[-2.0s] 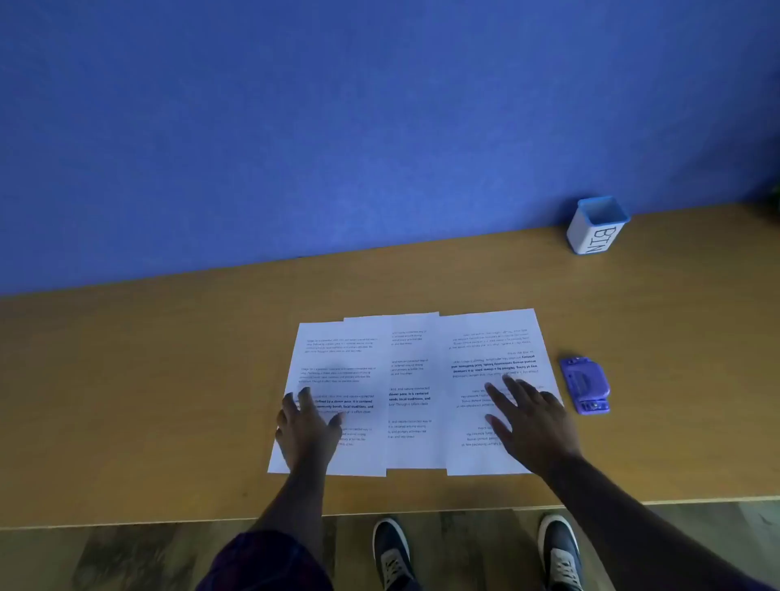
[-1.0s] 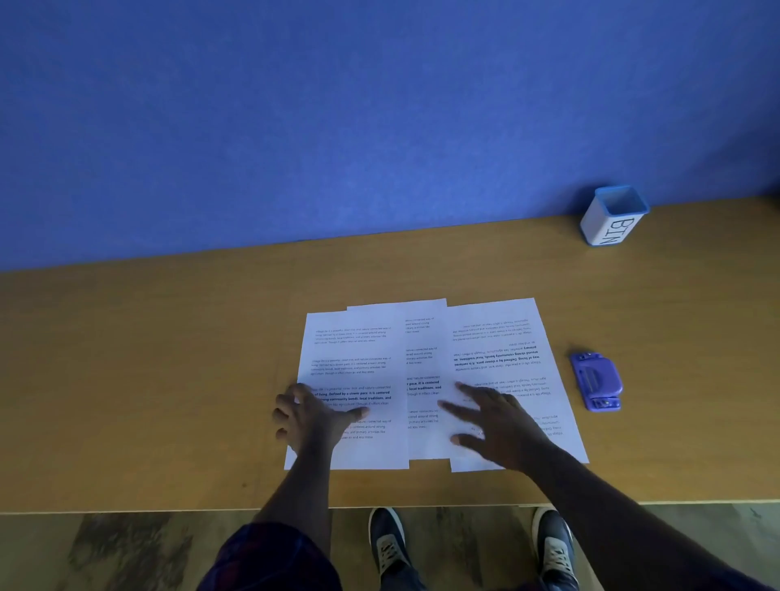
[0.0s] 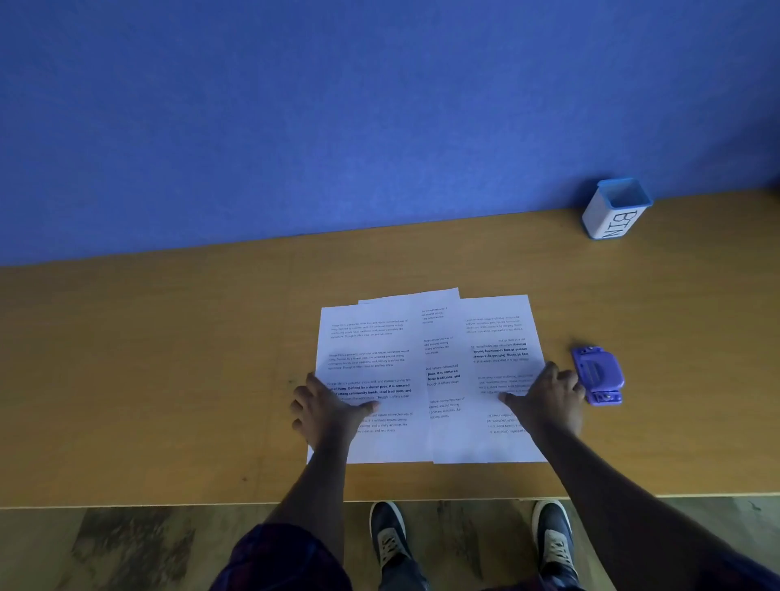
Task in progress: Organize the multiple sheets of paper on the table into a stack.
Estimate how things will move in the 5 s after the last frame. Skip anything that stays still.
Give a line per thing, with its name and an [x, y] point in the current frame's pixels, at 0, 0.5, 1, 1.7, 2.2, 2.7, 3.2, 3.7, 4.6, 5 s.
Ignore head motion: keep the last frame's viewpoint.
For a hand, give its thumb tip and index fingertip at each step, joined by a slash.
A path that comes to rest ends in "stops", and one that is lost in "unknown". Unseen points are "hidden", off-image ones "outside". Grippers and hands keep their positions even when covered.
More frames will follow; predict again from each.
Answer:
stack of printed paper sheets: [429, 378] [420, 377] [413, 379] [420, 376] [436, 370] [444, 318] [443, 334] [429, 321] [444, 301] [452, 309]
left hand: [380, 403]/[314, 380] [387, 403]/[333, 378] [394, 409]/[341, 370] [392, 377]/[358, 371] [384, 326]/[374, 321] [414, 317]/[407, 290] [417, 343]/[411, 314] [396, 324]/[392, 316] [365, 310]/[366, 300] [376, 351]/[376, 335]
right hand: [501, 400]/[552, 379] [497, 377]/[504, 369] [466, 376]/[467, 369] [460, 388]/[459, 378] [480, 379]/[474, 362] [480, 338]/[477, 319] [471, 337]/[472, 320] [472, 343]/[486, 309] [520, 326]/[515, 299] [518, 343]/[514, 325]

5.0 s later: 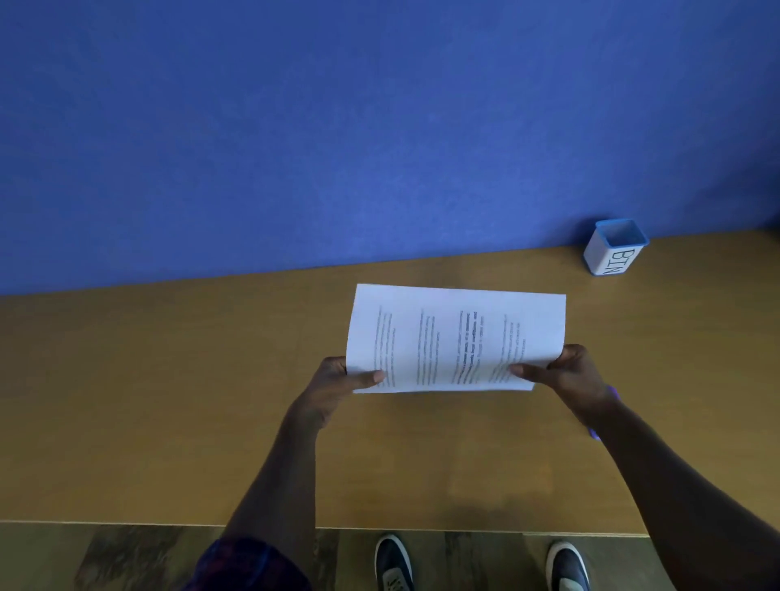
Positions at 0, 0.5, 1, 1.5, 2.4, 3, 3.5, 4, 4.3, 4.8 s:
stack of printed paper sheets: [455, 340] [452, 396] [445, 308] [447, 344] [425, 324] [442, 393] [438, 337] [446, 349] [446, 369] [441, 391]
left hand: [383, 379]/[383, 363] [397, 410]/[392, 394] [411, 374]/[405, 351] [409, 369]/[410, 354] [393, 352]/[387, 335] [381, 394]/[379, 382] [383, 362]/[377, 353] [366, 363]/[380, 368] [392, 382]/[393, 382] [387, 404]/[390, 405]
right hand: [517, 373]/[512, 356] [513, 400]/[517, 390] [479, 354]/[480, 332] [483, 347]/[487, 336] [489, 356]/[485, 340] [504, 380]/[505, 376] [494, 355]/[515, 346] [485, 357]/[480, 351] [483, 369]/[483, 366] [491, 388]/[490, 387]

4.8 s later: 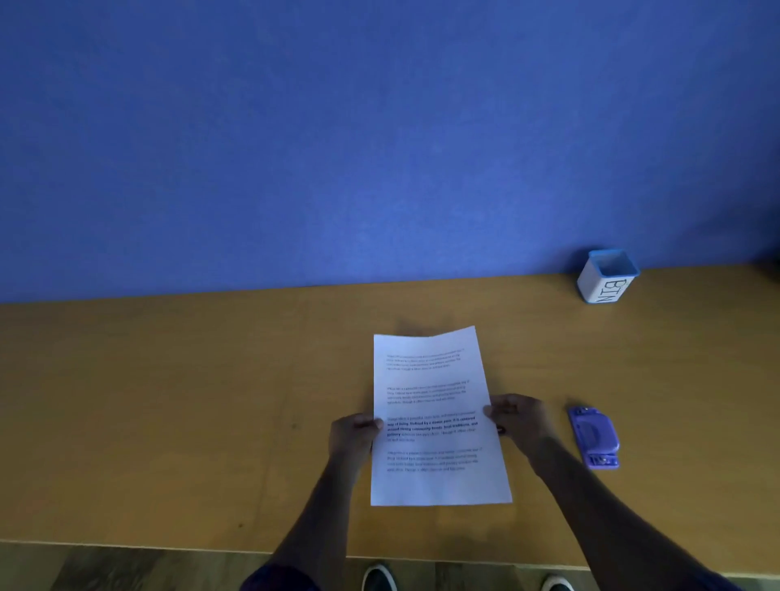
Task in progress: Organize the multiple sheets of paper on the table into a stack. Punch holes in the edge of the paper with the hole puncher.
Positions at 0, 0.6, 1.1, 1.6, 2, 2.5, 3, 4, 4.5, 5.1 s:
stack of printed paper sheets: [435, 414] [434, 432] stops
purple hole puncher: [595, 436] [595, 436] [595, 436] [595, 436] [595, 436] [597, 435] [595, 436] [519, 427] stops
left hand: [381, 426]/[384, 428] [378, 441]/[379, 436] [404, 459]/[386, 424] [413, 448]/[399, 422] [505, 427]/[498, 399] [589, 461]/[571, 397] [584, 472]/[576, 407] [516, 454]/[505, 408] [439, 421]/[404, 401] [423, 438]/[373, 424]
right hand: [486, 413]/[485, 412] [487, 442]/[487, 428] [481, 455]/[480, 418] [502, 461]/[500, 446] [580, 467]/[595, 476] [610, 447]/[621, 443] [601, 443]/[605, 445] [527, 435]/[531, 441] [524, 434]/[531, 436] [522, 430]/[529, 432]

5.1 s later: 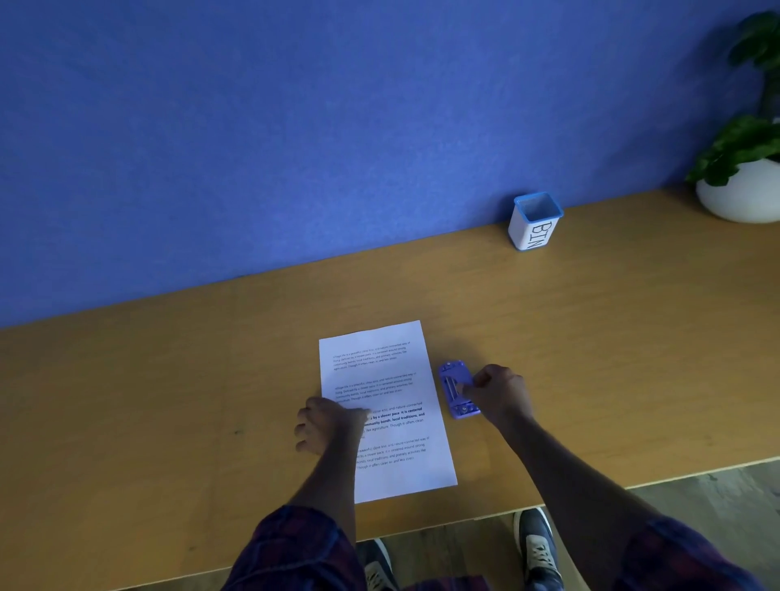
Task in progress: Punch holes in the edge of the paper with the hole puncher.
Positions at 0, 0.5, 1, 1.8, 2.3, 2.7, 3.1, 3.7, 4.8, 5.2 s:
stack of printed paper sheets: [383, 408] [386, 406] [396, 403] stops
purple hole puncher: [459, 389] [459, 389] [461, 389] [459, 391] [459, 389] [459, 390] [458, 390] [458, 389] [491, 380] [541, 378]
left hand: [371, 418]/[319, 414] [357, 405]/[345, 398] [372, 405]/[359, 401] [372, 399]/[363, 399] [375, 396]/[368, 392] stops
right hand: [465, 391]/[473, 391] [471, 386]/[473, 390] [470, 385]/[473, 392] [468, 390]/[473, 400] [460, 382]/[484, 379] [459, 389]/[485, 391] [460, 388]/[490, 405] [464, 387]/[481, 382] [502, 376]/[504, 389] [552, 370]/[548, 378]

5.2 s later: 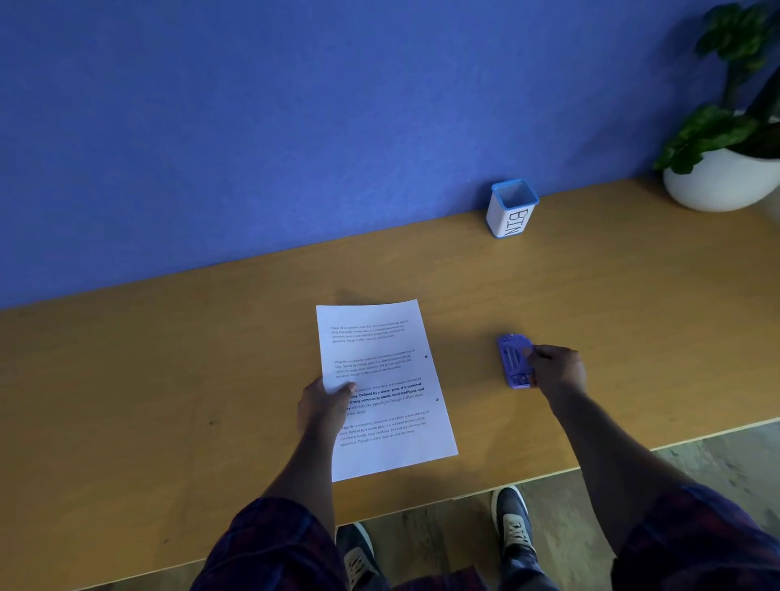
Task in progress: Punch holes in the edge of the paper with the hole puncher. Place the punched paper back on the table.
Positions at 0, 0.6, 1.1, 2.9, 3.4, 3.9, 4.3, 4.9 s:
stack of printed paper sheets: [380, 386] [381, 386] [374, 334] [361, 432] [339, 462] [356, 401] [351, 371] [357, 386]
left hand: [352, 383]/[346, 379] [354, 382]/[348, 379] [349, 348]/[344, 341] unknown
right hand: [527, 353]/[523, 361] [537, 349]/[531, 349] [447, 328]/[464, 305] [430, 404]/[416, 398] [422, 401]/[413, 383] [409, 378]/[420, 394] [406, 382]/[410, 392] [412, 405]/[422, 418]

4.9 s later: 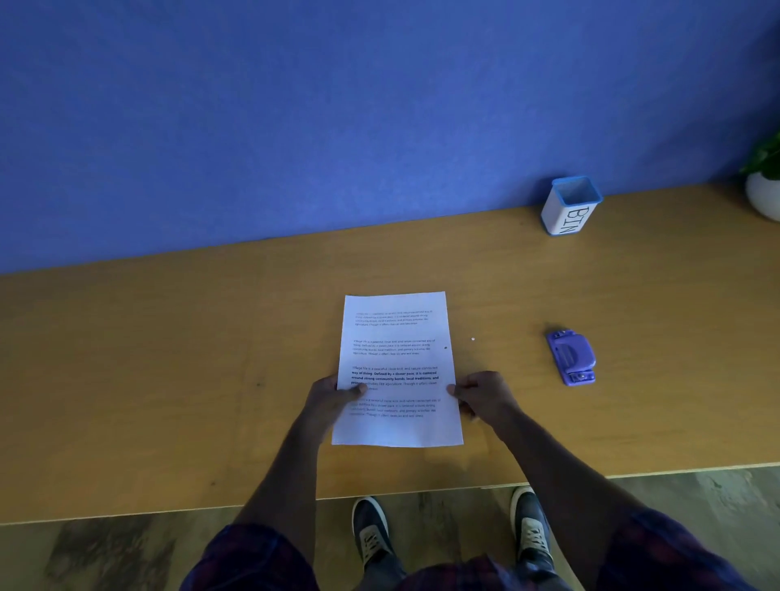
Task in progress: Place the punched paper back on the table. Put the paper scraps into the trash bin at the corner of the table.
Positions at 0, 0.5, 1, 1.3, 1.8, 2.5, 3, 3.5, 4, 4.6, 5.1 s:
stack of printed paper sheets: [397, 367] [388, 353] [340, 322] [317, 313] [296, 306] [298, 293] stops
left hand: [372, 391]/[366, 381] [346, 396]/[345, 392] [296, 354]/[294, 352] [276, 352]/[272, 346] [257, 357]/[256, 345] [272, 343]/[252, 322] [284, 354]/[271, 334] [343, 368]/[348, 356] [427, 368]/[435, 363] [462, 343]/[469, 342] [472, 339]/[472, 338]
right hand: [449, 391]/[458, 405] [444, 382]/[450, 392] [391, 362]/[393, 360] [367, 345]/[363, 345] [345, 337]/[347, 333] [342, 338]/[350, 329] [348, 351]/[341, 333] [399, 370]/[385, 362] [462, 377]/[455, 374] [500, 356]/[486, 353] [479, 337]/[473, 341]

